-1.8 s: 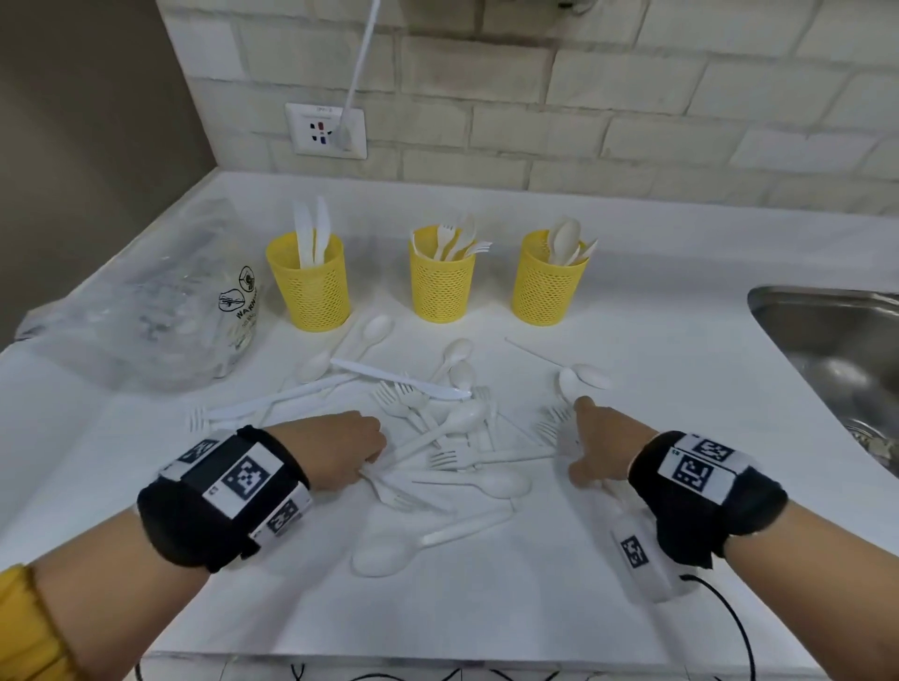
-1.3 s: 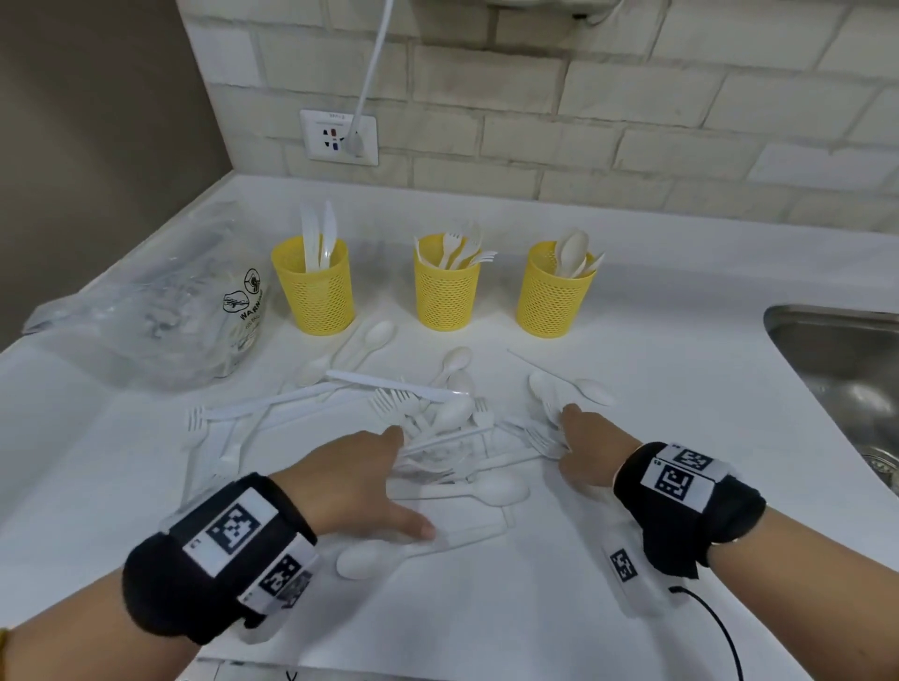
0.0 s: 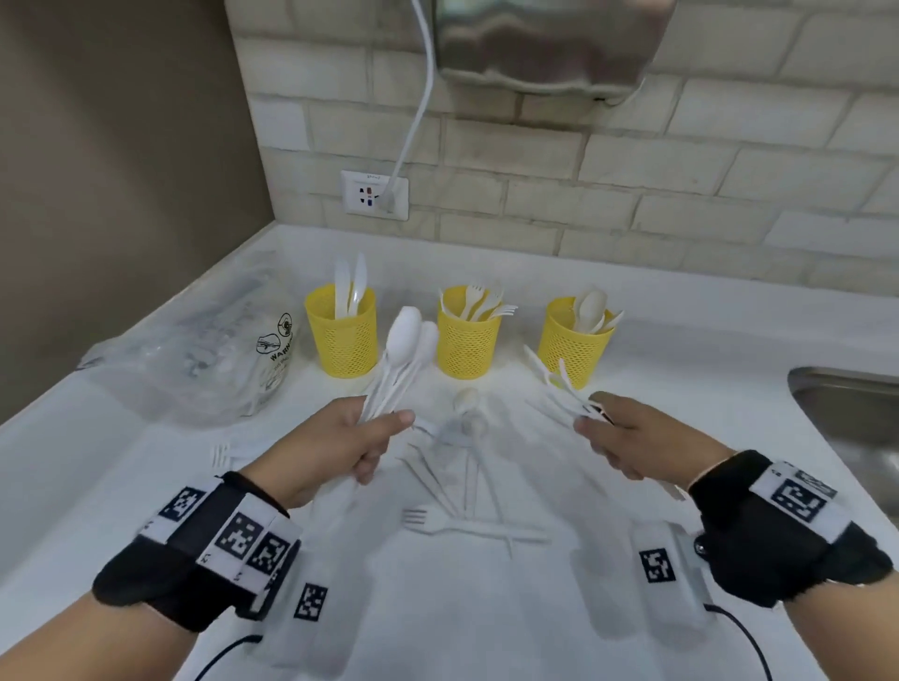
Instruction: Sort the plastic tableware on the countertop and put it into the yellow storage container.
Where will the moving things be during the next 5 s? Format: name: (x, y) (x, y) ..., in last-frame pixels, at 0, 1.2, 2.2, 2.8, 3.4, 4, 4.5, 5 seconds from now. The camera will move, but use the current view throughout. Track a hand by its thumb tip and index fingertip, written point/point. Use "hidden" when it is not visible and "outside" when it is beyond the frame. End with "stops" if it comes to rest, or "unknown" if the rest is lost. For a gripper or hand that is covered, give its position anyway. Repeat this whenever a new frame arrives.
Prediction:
bunch of white plastic cutlery, mostly spoons: (391, 376) (356, 306) (339, 305) (326, 301) (326, 317) (310, 327) (281, 318) (236, 320)
pair of white plastic knives: (569, 393) (423, 299) (411, 298) (399, 271) (369, 138) (339, 164) (369, 189) (348, 217)
left hand: (412, 413)/(383, 433) (420, 300)/(418, 323) (407, 310)/(399, 320) (392, 320)/(382, 305) (375, 334)/(377, 343) (363, 354)/(354, 367) (324, 359)/(330, 370) (293, 340)/(298, 350)
right hand: (573, 421)/(591, 433) (417, 322)/(410, 324) (412, 299)/(401, 330) (379, 295)/(387, 301) (329, 180)/(351, 197) (332, 235)/(324, 250) (342, 210)/(344, 239) (315, 223)/(324, 220)

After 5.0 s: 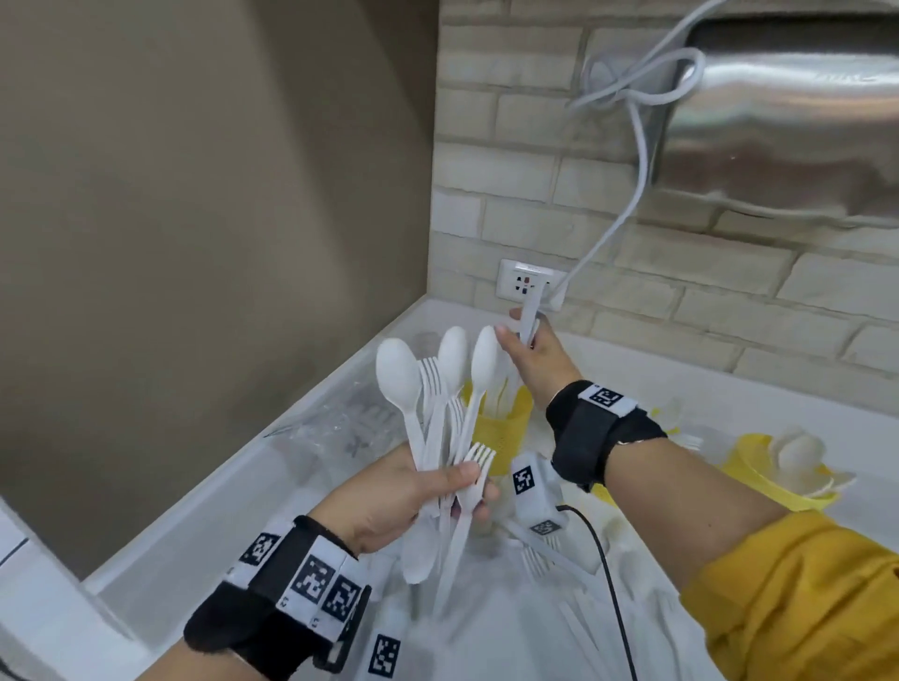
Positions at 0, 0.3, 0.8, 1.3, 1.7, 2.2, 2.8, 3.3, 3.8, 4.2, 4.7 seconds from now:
bunch of white plastic cutlery, mostly spoons: (440, 435) (493, 421) (516, 431) (497, 416) (439, 378) (404, 399) (449, 395) (480, 418) (484, 416) (502, 428) (497, 425)
pair of white plastic knives: (530, 320) hidden hidden hidden (502, 382) stops
white plastic knife: hidden hidden (507, 404) (498, 373) (539, 237) (502, 384) hidden hidden hidden hidden hidden
few white plastic forks: hidden hidden hidden hidden hidden hidden (552, 398) (561, 397) (530, 431) (540, 421) (571, 439)
left hand: (487, 464)/(489, 474) (460, 455)/(461, 433) (454, 445)/(463, 430) (457, 435)/(442, 364) (438, 416)/(444, 410) (451, 413)/(459, 399) (494, 408)/(510, 418) (529, 400)/(545, 404) (507, 385)/(551, 408) (522, 391)/(572, 407) (532, 395)/(561, 400)
right hand: (499, 323)/(503, 318) (492, 297)/(485, 304) (517, 380)/(512, 385) (564, 319)/(537, 327) (598, 293)/(577, 286) (520, 355)/(525, 344) (544, 403)/(536, 396) (524, 412)/(541, 390) (503, 434)/(504, 413) (512, 421)/(523, 456) (519, 428)/(535, 448)

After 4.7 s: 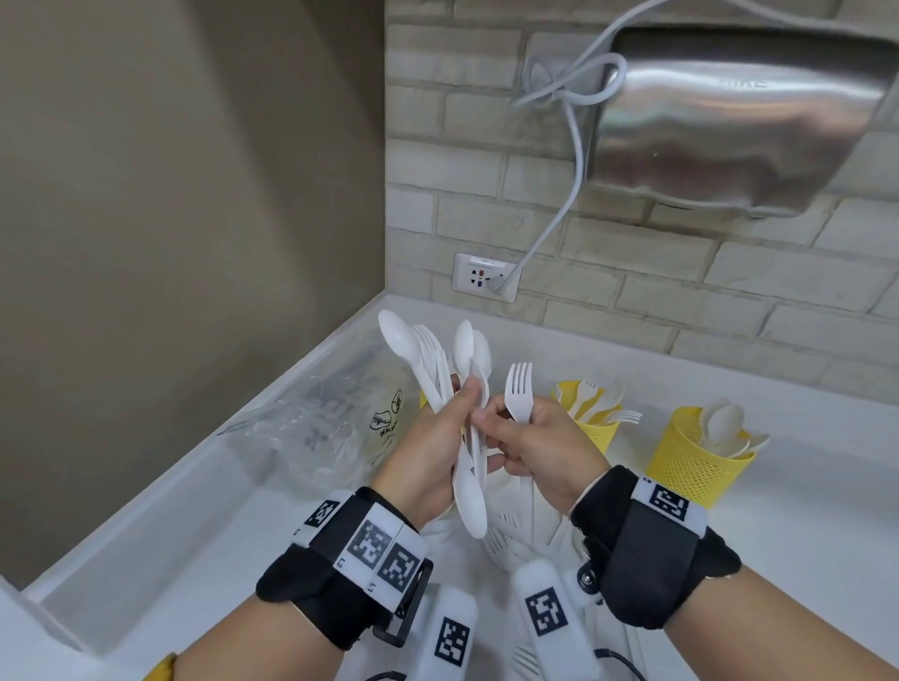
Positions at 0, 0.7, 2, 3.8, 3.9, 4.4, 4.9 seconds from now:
bunch of white plastic cutlery, mostly spoons: (449, 407) (463, 414) (455, 395) hidden (712, 427) stops
few white plastic forks: (521, 418) (522, 352) (590, 402) stops
left hand: (481, 377)/(508, 380) (510, 419)/(511, 432) (476, 364)/(484, 374) unknown
right hand: (470, 409)/(485, 426) (476, 350)/(495, 369) (484, 475)/(491, 486) unknown

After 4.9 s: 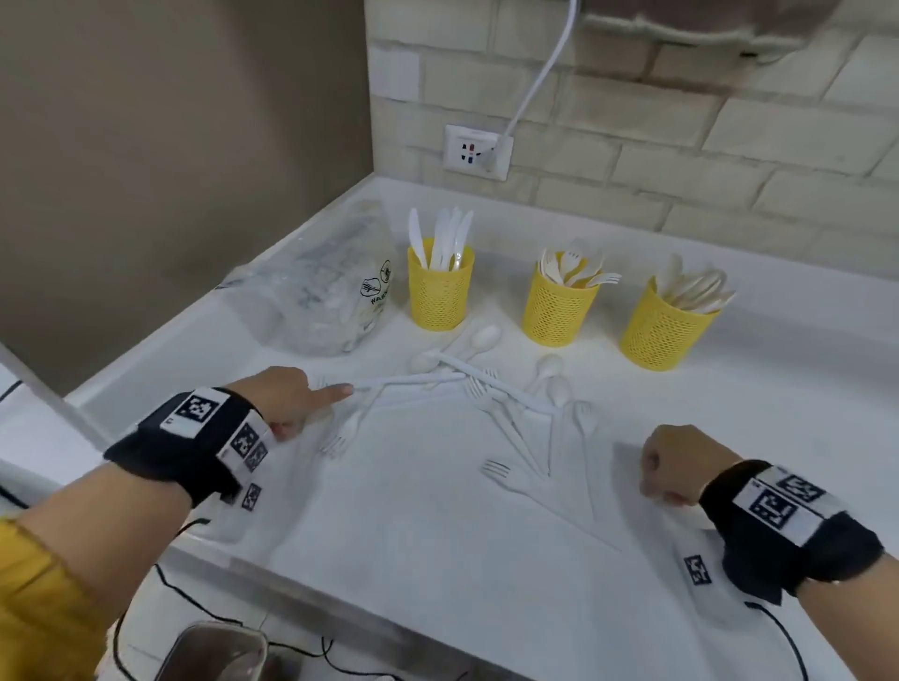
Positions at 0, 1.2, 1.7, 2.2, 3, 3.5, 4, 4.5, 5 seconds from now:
bunch of mixed white plastic cutlery: (344, 407) (408, 364) (435, 387) (486, 413) (489, 346) (527, 338) (513, 336) (516, 334) (494, 324)
bunch of white plastic knives: hidden hidden hidden hidden hidden hidden hidden (546, 276) (583, 234)
bunch of white plastic forks: (534, 435) (535, 414) (580, 406) (530, 486) (582, 336) hidden hidden hidden hidden
left hand: (349, 390)/(297, 429) (402, 386)/(381, 375) (428, 414)/(416, 405) (472, 449)/(461, 425) (525, 328)/(541, 355) (549, 316)/(561, 313) (551, 331)/(552, 310) (539, 303)/(553, 303) (512, 288)/(516, 296)
right hand: (651, 487)/(663, 481) (549, 448)/(573, 418) (613, 436)/(614, 429) (552, 512)/(560, 499) (546, 351)/(549, 349) (530, 274)/(496, 293) (535, 275)/(544, 265) (547, 289)/(551, 293) (620, 237)/(647, 200)

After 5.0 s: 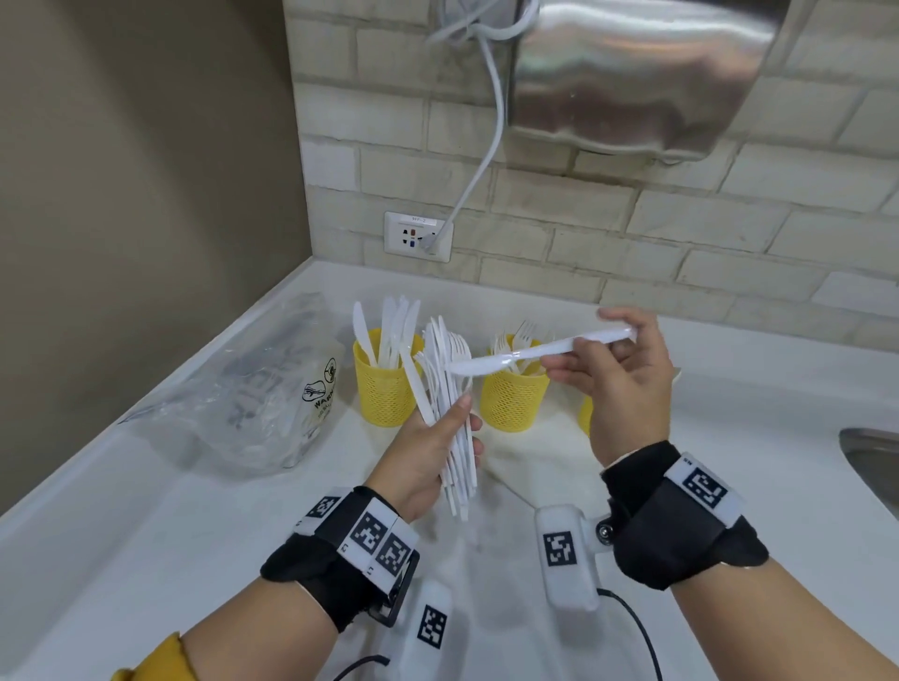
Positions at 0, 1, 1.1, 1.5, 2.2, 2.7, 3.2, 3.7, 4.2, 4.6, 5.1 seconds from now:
bunch of mixed white plastic cutlery: (449, 410) (460, 417) (458, 414) (449, 408) (448, 395) (382, 372) (322, 384) (322, 382) (342, 386) (364, 393) (396, 389)
bunch of white plastic knives: (541, 351) (509, 363) (506, 364) (513, 337) (546, 296) (531, 254) (427, 241) (388, 320) stops
bunch of white plastic forks: hidden hidden hidden hidden hidden hidden hidden hidden hidden (419, 367) (490, 318)
left hand: (469, 394)/(474, 401) (500, 418)/(503, 393) (484, 396)/(501, 389) (475, 417)/(468, 396) (467, 427)/(455, 387) (406, 407)/(396, 378) (346, 391)/(350, 383) (348, 388)/(356, 388) (368, 384)/(380, 372) (392, 384)/(407, 367) (425, 404)/(427, 420)
right hand: (574, 342)/(597, 311) (502, 383)/(486, 388) (498, 381)/(484, 390) (475, 367)/(483, 379) (522, 315)/(516, 331) (490, 266)/(492, 287) (407, 253)/(410, 256) (380, 290)/(394, 273) (349, 365)/(374, 383) (396, 363)/(381, 364) (448, 311)/(451, 326)

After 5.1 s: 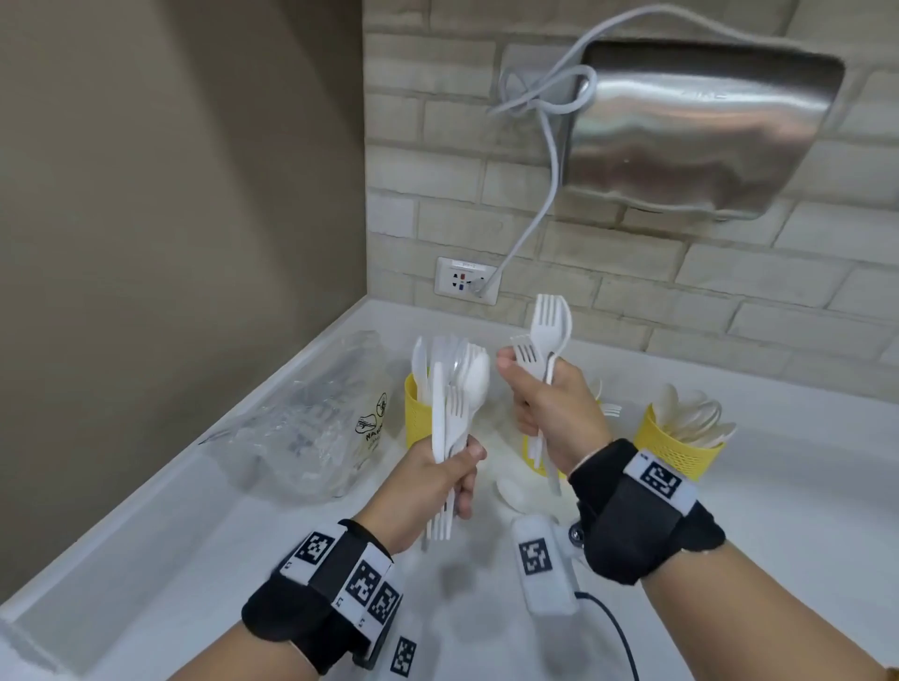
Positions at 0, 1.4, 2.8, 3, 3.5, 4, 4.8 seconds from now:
bunch of mixed white plastic cutlery: (449, 428) (447, 449) (456, 444) (466, 437) (459, 418) (456, 416) (545, 411)
bunch of white plastic forks: (544, 365) (537, 352) (573, 381) (506, 412) (638, 328) (573, 377) (562, 389)
left hand: (477, 445)/(479, 461) (458, 405)/(473, 436) (457, 407)/(468, 424) (478, 404)/(499, 398) (469, 401)/(482, 413) (467, 403)/(479, 412) (551, 449)/(556, 452)
right hand: (503, 356)/(506, 371) (479, 387)/(497, 385) (517, 389)/(535, 402) (474, 468)/(484, 464) (600, 330)/(603, 337) (551, 379)/(567, 367) (522, 407)/(525, 370)

